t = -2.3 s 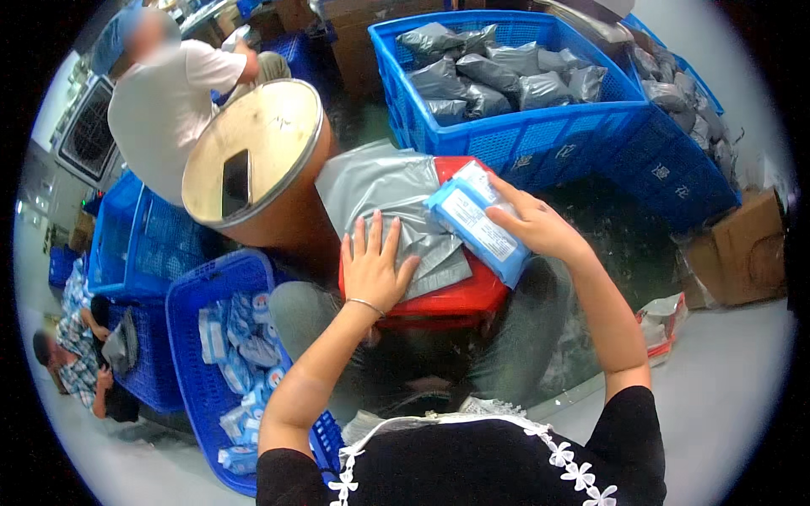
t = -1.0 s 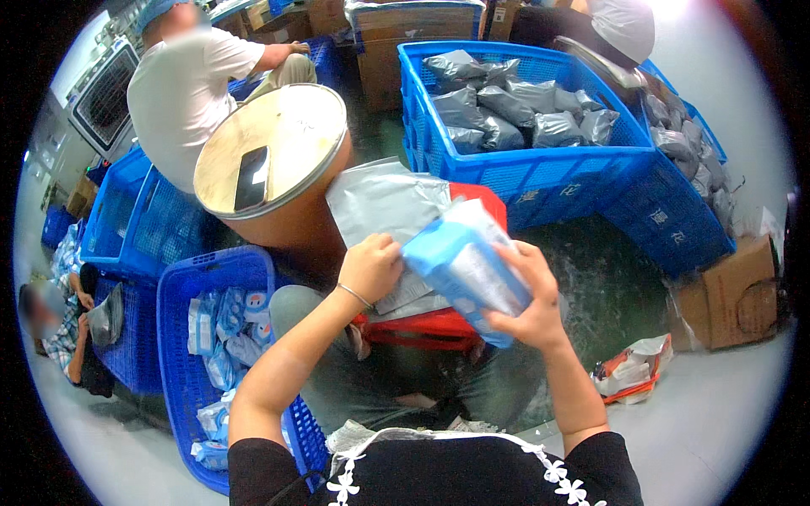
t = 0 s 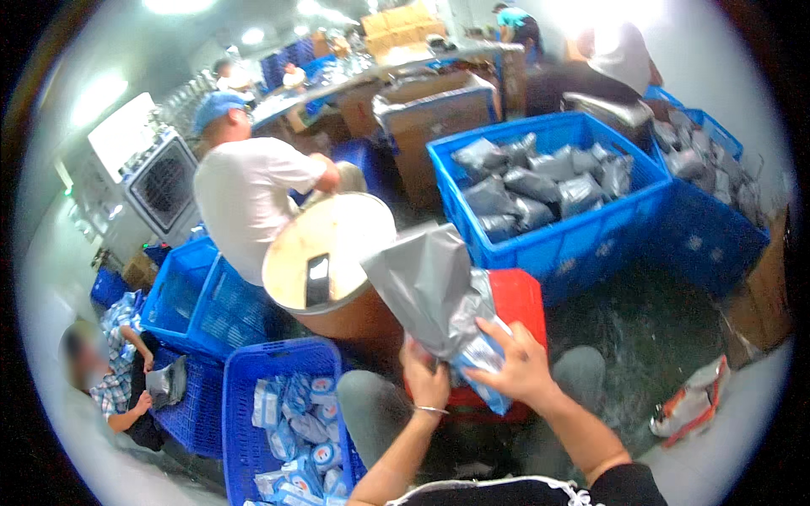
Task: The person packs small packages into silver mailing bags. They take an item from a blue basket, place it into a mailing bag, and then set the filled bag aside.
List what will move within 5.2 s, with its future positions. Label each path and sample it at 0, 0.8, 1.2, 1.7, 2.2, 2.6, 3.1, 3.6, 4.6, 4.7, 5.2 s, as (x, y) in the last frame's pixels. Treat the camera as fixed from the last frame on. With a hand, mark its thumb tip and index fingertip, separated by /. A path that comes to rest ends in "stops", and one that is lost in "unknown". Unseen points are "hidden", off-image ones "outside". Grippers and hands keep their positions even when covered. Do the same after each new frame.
blue and white wet wipes pack: (481, 361) (503, 370) hidden hidden hidden hidden hidden hidden hidden hidden hidden
silver mailing bag: (430, 293) (467, 324) (477, 341) (476, 343) (474, 347) (467, 334) (465, 325) (461, 327) (720, 235) (725, 183) hidden
left hand: (444, 359)/(428, 340) (498, 394)/(505, 383) (466, 402)/(469, 403) (457, 405)/(457, 412) (454, 414)/(454, 418) (457, 408)/(459, 400) (447, 346)/(448, 364) (444, 352)/(437, 349) (440, 348)/(432, 322) (434, 341)/(418, 306) (465, 359)/(444, 326)
right hand: (474, 373)/(486, 320) (512, 379)/(526, 330) (535, 376)/(543, 354) (462, 423)/(464, 413) (708, 318)/(710, 316) (528, 368)/(499, 365) (505, 317)/(509, 338) (496, 316)/(502, 318) (659, 265)/(696, 265) (660, 196)/(705, 194) (461, 347)/(456, 317)

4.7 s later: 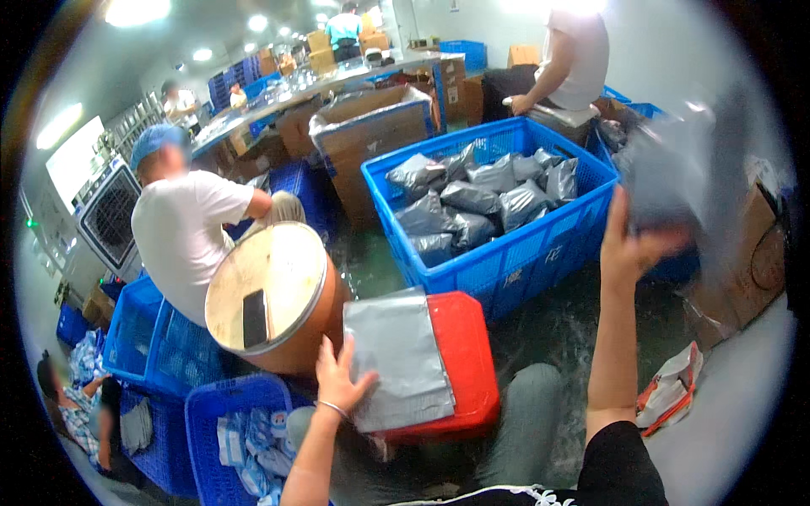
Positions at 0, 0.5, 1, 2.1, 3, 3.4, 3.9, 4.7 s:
blue and white wet wipes pack: hidden hidden hidden (221, 444) (449, 360) (539, 307) (510, 324) (446, 389)
silver mailing bag: (397, 359) (397, 359) (397, 359) (397, 359) (397, 359) (419, 356) (398, 339) (389, 327)
left hand: (374, 371)/(352, 337) (408, 386)/(382, 354) (266, 490)/(256, 497) (246, 457)/(204, 456) (455, 435)/(420, 380) (413, 391)/(410, 352) (418, 376)/(405, 356) (391, 371)/(388, 364)
right hand: (607, 203)/(660, 197) (402, 375)/(393, 345) (435, 320)/(427, 306) (426, 374)/(421, 343) (446, 385)/(460, 328) (571, 311)/(539, 288) (509, 357)/(532, 290) (451, 407)/(448, 357)

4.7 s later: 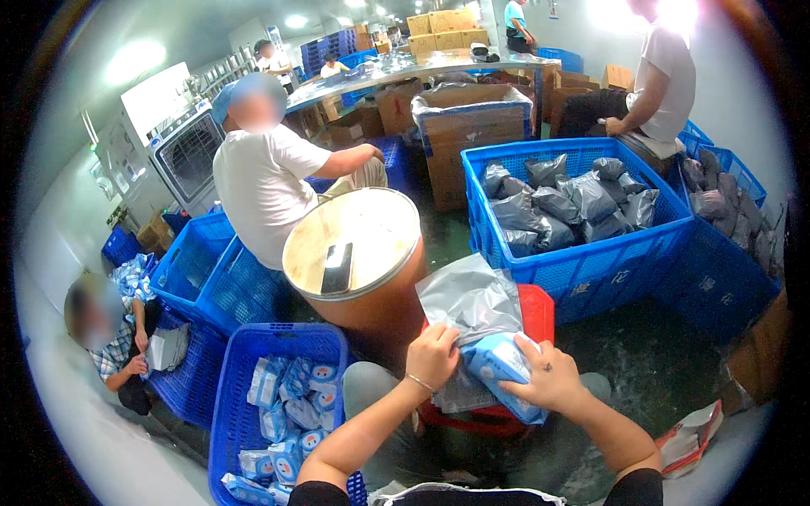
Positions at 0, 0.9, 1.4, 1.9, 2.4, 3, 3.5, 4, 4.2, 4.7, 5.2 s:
blue and white wet wipes pack: (506, 373) (511, 386) (496, 393) hidden hidden hidden hidden hidden hidden hidden hidden
silver mailing bag: (468, 304) (475, 279) (474, 333) (478, 351) (483, 344) (479, 358) (472, 327) (461, 328) (484, 327) (521, 173) hidden
blue and white wet wipes pack: hidden hidden hidden hidden hidden hidden hidden hidden hidden (289, 487) (339, 495)
left hand: (459, 345)/(459, 338) (488, 386)/(492, 370) (486, 412)/(498, 401) (462, 411)/(464, 417) (453, 407)/(453, 409) (439, 404)/(435, 389) (443, 355)/(446, 363) (440, 345)/(438, 339) (442, 342)/(443, 344) (412, 384)/(408, 374) (352, 491)/(323, 500)
right hand: (506, 391)/(516, 343) (509, 360)/(543, 310) (501, 402)/(523, 348) (530, 394)/(543, 377) (456, 421)/(463, 412) (640, 358)/(654, 342) (507, 339)/(513, 351) (481, 335)/(490, 315) (495, 365)/(524, 320) (543, 310)/(543, 293) (517, 359)/(515, 349)

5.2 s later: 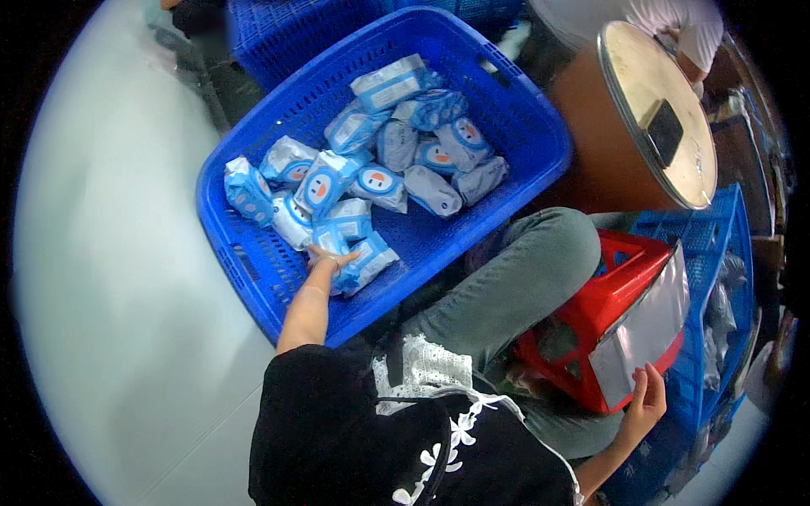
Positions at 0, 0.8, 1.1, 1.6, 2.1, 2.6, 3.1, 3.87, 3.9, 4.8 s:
blue and white wet wipes pack: (330, 247) (612, 426) (611, 469) (660, 412) (637, 382) (642, 402) (607, 393) hidden hidden hidden
silver mailing bag: (643, 329) (643, 329) (644, 328) (650, 299) (673, 316) (674, 336) (648, 337) (624, 351) (633, 357) (643, 350)
left hand: (350, 257)/(311, 240) (598, 408)/(609, 397) (621, 333)/(653, 327) (611, 335)/(622, 331) (635, 332)/(643, 333) (618, 347)/(642, 332) (570, 380)/(580, 375) (577, 373)/(566, 369) (578, 369)/(568, 368) (578, 355)/(586, 359)
right hand: (642, 374)/(645, 364) (619, 425)/(612, 387) (608, 489)/(628, 454) (630, 434)/(670, 423) (607, 396)/(649, 374) (615, 398)/(657, 380) (605, 404)/(654, 391) (611, 422)/(630, 415) (607, 417)/(623, 410) (614, 408)/(630, 392)

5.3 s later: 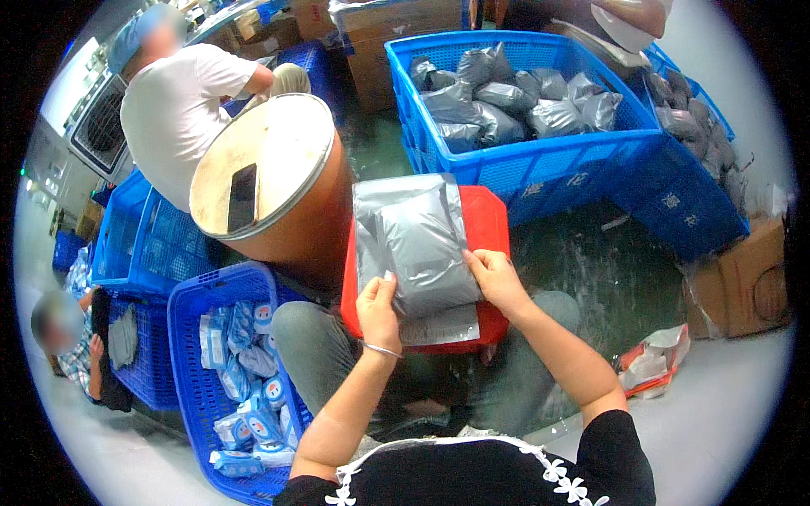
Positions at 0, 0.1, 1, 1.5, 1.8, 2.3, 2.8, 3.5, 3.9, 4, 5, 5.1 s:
silver mailing bag: (424, 256) (422, 254) (538, 25) hidden hidden hidden hidden hidden hidden hidden hidden hidden
blue and white wet wipes pack: hidden hidden hidden (295, 372) (307, 362) (213, 361) (612, 334) (469, 285) (449, 298) (453, 300) (461, 329) (460, 314)
silver mailing bag: hidden hidden (414, 254) (414, 254) (414, 254) (414, 254) (414, 254) (382, 229) (391, 233) (392, 231) (414, 252) (410, 249)
left hand: (389, 274)/(391, 291) (390, 278)/(390, 281) (455, 315)/(449, 288) (278, 361)/(282, 373) (310, 347)/(298, 365) (244, 392)/(190, 350) (412, 289)/(424, 247) (399, 278)/(400, 269) (399, 297)/(396, 291) (412, 306)/(410, 301) (454, 336)/(467, 325) (457, 340)/(468, 330)
right hand: (465, 250)/(470, 270) (462, 246)/(465, 255) (543, 107)/(554, 73) (421, 289)/(411, 260) (432, 296)/(424, 260) (304, 395)/(298, 316) (630, 354)/(599, 304) (478, 331)/(485, 262) (451, 331)/(453, 267) (451, 331)/(454, 265) (480, 356)/(492, 272) (473, 332)/(484, 269)

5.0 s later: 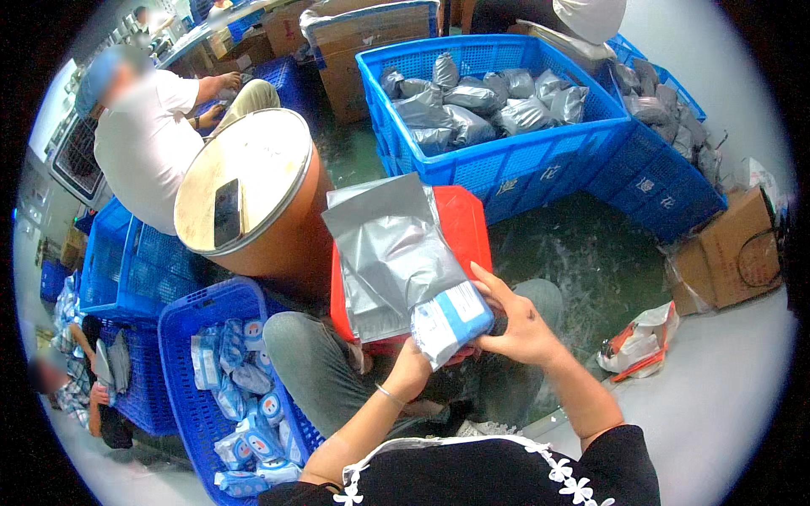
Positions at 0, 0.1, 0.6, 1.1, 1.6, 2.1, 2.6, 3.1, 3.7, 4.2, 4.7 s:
silver mailing bag: (399, 253) (394, 250) (397, 263) (407, 275) (407, 274) (415, 292) (406, 271) (394, 256) (630, 122) hidden hidden
blue and white wet wipes pack: (228, 344) (228, 344) (228, 344) (228, 344) (228, 344) (228, 344) (228, 344) (228, 344) (228, 344) (228, 344) (240, 358)
left hand: (445, 331)/(456, 320) (447, 335)/(457, 325) (436, 354)/(447, 345) (391, 347)/(399, 357) (399, 354)/(408, 354) (385, 359)/(382, 361) (394, 349)/(391, 349) (369, 285)/(368, 287) (388, 298)/(365, 271) (223, 331)/(232, 330) (231, 364)/(238, 362)
right hand: (472, 347)/(475, 264) (463, 325)/(467, 263) (442, 267)/(447, 221) (414, 362)/(415, 350) (417, 365)/(421, 354) (668, 280)/(680, 279) (479, 306)/(461, 306) (431, 239)/(437, 240) (597, 154)/(624, 126) (436, 329)/(415, 276) (449, 271)/(459, 219)

